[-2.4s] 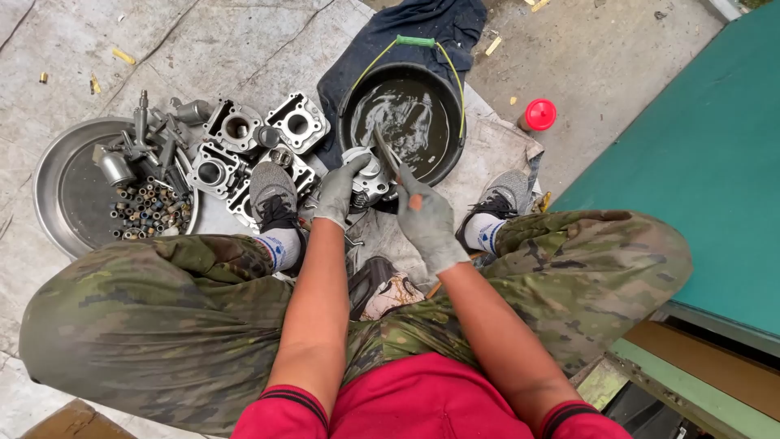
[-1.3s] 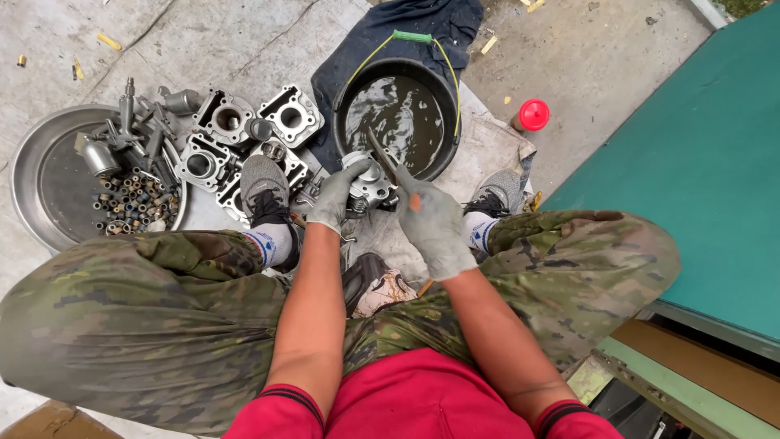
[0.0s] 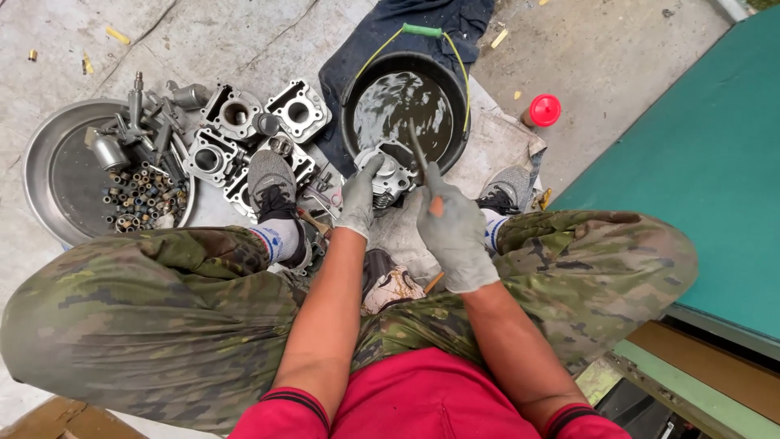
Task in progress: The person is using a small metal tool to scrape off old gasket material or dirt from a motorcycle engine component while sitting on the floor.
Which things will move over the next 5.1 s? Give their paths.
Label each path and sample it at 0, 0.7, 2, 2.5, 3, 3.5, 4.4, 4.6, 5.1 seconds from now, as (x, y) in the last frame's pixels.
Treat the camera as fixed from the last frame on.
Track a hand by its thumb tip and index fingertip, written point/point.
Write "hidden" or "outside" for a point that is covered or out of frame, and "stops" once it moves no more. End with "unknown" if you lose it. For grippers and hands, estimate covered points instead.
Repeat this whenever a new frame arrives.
wire brush with orange handle: (420, 159) (405, 171) (427, 155) (416, 150) (414, 142) (429, 152) (401, 129) (384, 143) (383, 147)
right hand: (425, 195)/(427, 168) (418, 207)/(415, 183) (432, 168)/(431, 153) (419, 179)/(421, 157) (420, 172)/(419, 148) (431, 167)/(429, 159) (414, 172)/(412, 146) (396, 177)/(390, 153) (403, 183)/(398, 160)

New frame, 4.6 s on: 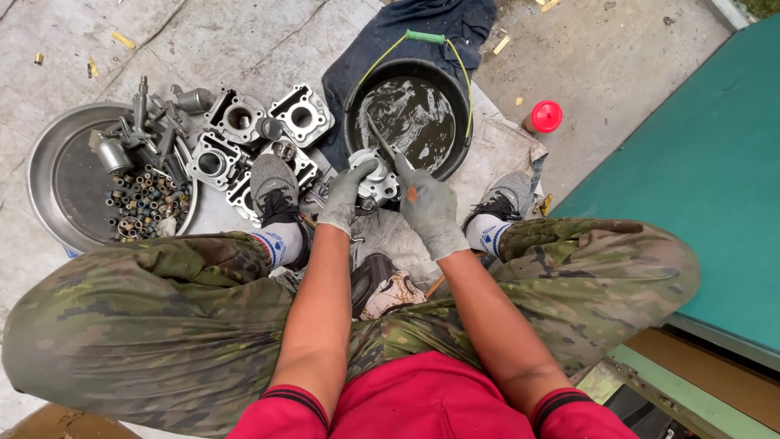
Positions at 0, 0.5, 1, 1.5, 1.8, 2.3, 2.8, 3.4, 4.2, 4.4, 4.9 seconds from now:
wire brush with orange handle: (386, 149) (385, 153) (377, 142) (384, 159) (416, 132) (423, 142) (402, 158) (388, 151) (417, 162) (411, 142) (421, 167)
right hand: (398, 182)/(392, 158) (405, 189)/(400, 166) (400, 182)/(392, 159) (401, 195)/(394, 170) (423, 163)/(425, 139) (433, 167)/(438, 147) (421, 197)/(419, 169) (404, 185)/(399, 160) (430, 191)/(426, 169) (420, 171)/(421, 148) (424, 199)/(425, 176)

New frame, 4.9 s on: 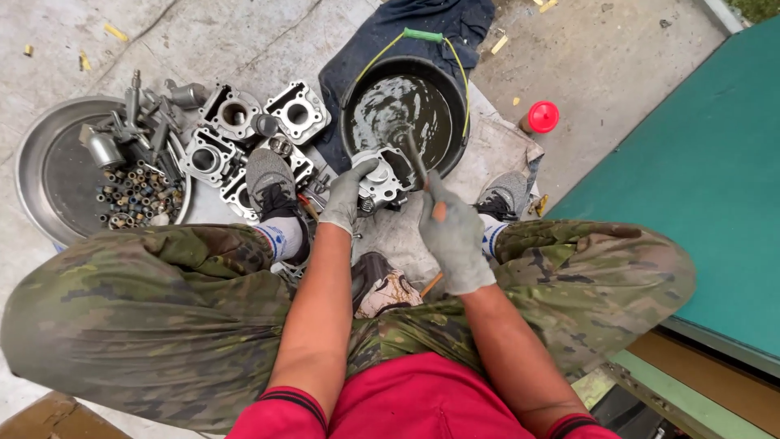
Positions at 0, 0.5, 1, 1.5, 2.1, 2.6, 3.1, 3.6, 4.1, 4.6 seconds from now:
wire brush with orange handle: (419, 167) (400, 158) (395, 170) (391, 159) (385, 156) (384, 150) (406, 145) (426, 160) (415, 141) (424, 150)
right hand: (422, 200)/(422, 176) (406, 199)/(406, 173) (408, 225)/(408, 193) (405, 199)/(402, 175) (402, 197)/(395, 171) (402, 185)/(397, 161) (417, 177)/(416, 152) (430, 173)/(432, 159) (422, 175)/(423, 152) (427, 180)/(429, 160)

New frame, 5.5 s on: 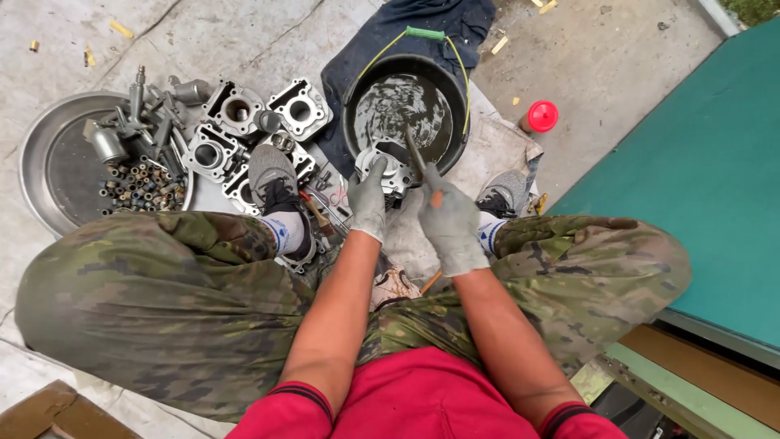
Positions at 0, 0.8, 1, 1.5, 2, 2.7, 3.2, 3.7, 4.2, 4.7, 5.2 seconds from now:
wire brush with orange handle: (417, 160) (439, 141) (414, 150) (426, 143) (432, 146) (431, 133) (423, 117) (406, 128) (412, 143) (425, 159) (423, 166)
left hand: (388, 160)/(359, 173) (386, 169)/(354, 181) (390, 173)/(357, 182) (399, 178)/(362, 181) (401, 174)/(362, 179) (399, 175)/(363, 178) (383, 176)/(356, 172) (391, 188)/(373, 164) (395, 171)/(373, 150) (408, 172)/(357, 167) (403, 182)/(373, 168)
right hand: (426, 189)/(427, 166) (442, 166)/(446, 152) (417, 184)/(418, 163) (422, 169)/(428, 155) (432, 175)/(434, 153) (432, 165)/(433, 140) (427, 145)/(438, 129) (411, 150)/(420, 134) (412, 169)/(424, 153) (419, 170)/(427, 162) (411, 171)/(425, 168)

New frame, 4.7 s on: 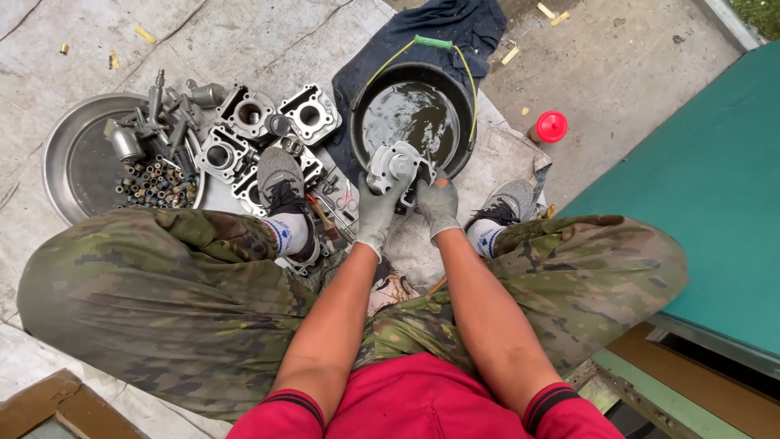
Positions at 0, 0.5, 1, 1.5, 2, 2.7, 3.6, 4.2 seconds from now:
wire brush with orange handle: (431, 167) (428, 174) (445, 155) (419, 152) (419, 162) (415, 157) (409, 138) (413, 160)
left hand: (411, 179)/(362, 172) (407, 189)/(378, 175) (394, 185)/(370, 163) (386, 182)/(367, 166) (386, 160)/(375, 157) (384, 163)/(373, 159) (389, 159)/(375, 159) (382, 167)/(374, 160)
right hand: (425, 178)/(434, 171) (416, 179)/(431, 177) (449, 172)/(455, 168) (426, 188)/(431, 172) (429, 201)/(437, 182) (420, 203)/(427, 175) (412, 188)/(420, 159) (415, 205)/(424, 186)

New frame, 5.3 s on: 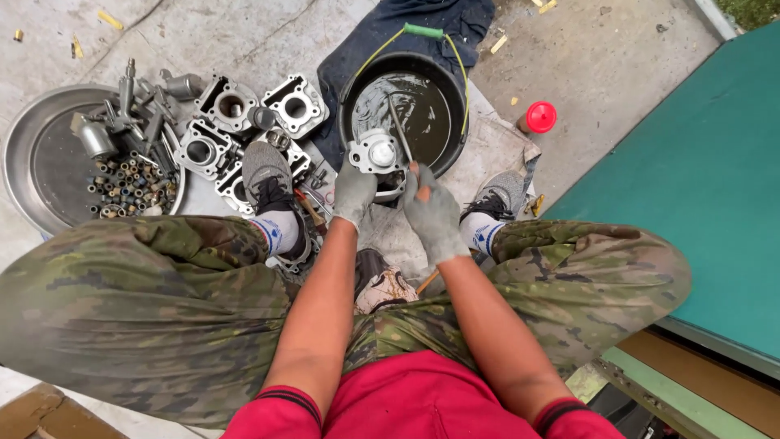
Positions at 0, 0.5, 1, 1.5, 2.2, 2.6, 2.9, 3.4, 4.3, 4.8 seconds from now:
right hand: (408, 174)/(415, 169) (414, 162)/(417, 174) (414, 180)/(417, 184) (415, 156)/(420, 165) (410, 157)/(418, 165) (409, 168)/(417, 176) (402, 160)/(413, 171) (406, 195)/(418, 198) (406, 160)/(417, 169) (405, 185)/(415, 195)

